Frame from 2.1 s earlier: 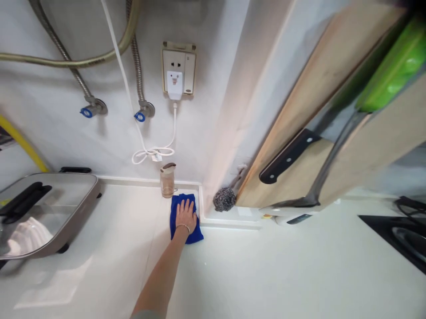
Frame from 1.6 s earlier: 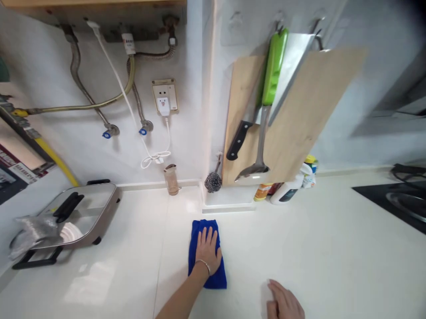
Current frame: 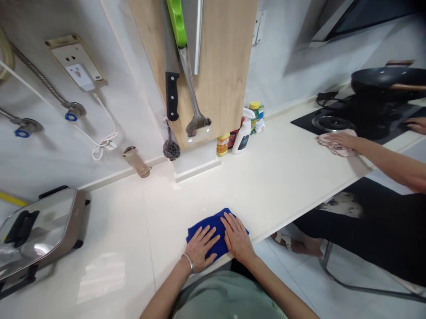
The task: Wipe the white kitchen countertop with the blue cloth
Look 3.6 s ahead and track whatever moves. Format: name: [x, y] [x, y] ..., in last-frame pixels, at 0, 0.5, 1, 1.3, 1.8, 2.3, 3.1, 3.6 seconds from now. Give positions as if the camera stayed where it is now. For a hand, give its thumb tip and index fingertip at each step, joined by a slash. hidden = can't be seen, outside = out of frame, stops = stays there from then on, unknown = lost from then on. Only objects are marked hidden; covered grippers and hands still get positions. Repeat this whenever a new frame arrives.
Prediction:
blue cloth: [215, 236] [240, 230] [251, 220] [248, 205] [223, 185] [190, 206] [188, 222] [189, 220]
left hand: [213, 257]/[220, 237] [240, 251]/[248, 233] [256, 237]/[261, 221] [256, 219]/[259, 204] [226, 195]/[228, 183] [185, 221]/[188, 206] [77, 264]/[85, 250] [125, 236]/[120, 231]
right hand: [227, 233]/[221, 219] [256, 232]/[250, 217] [267, 221]/[263, 205] [263, 202]/[259, 190] [233, 180]/[228, 171] [200, 201]/[194, 189] [189, 226]/[172, 223] [183, 226]/[174, 213]

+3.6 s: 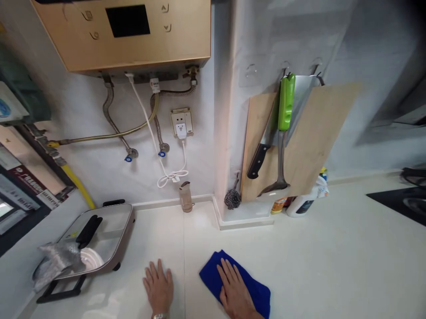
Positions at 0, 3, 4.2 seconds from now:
blue cloth: [235, 285] [265, 262] [173, 222]
right hand: [227, 290]/[217, 267] [244, 252]/[242, 237] [158, 231]/[157, 220]

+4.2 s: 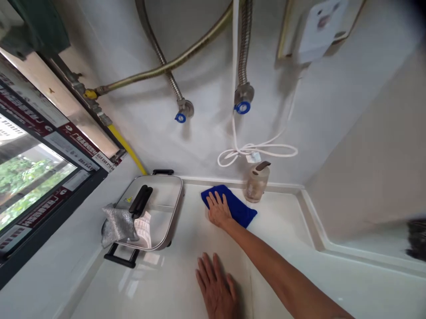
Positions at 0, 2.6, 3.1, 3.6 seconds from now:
blue cloth: [229, 206] [193, 275] outside outside
left hand: [223, 277]/[214, 256] [209, 272]/[195, 253] [144, 314]/[130, 301] outside

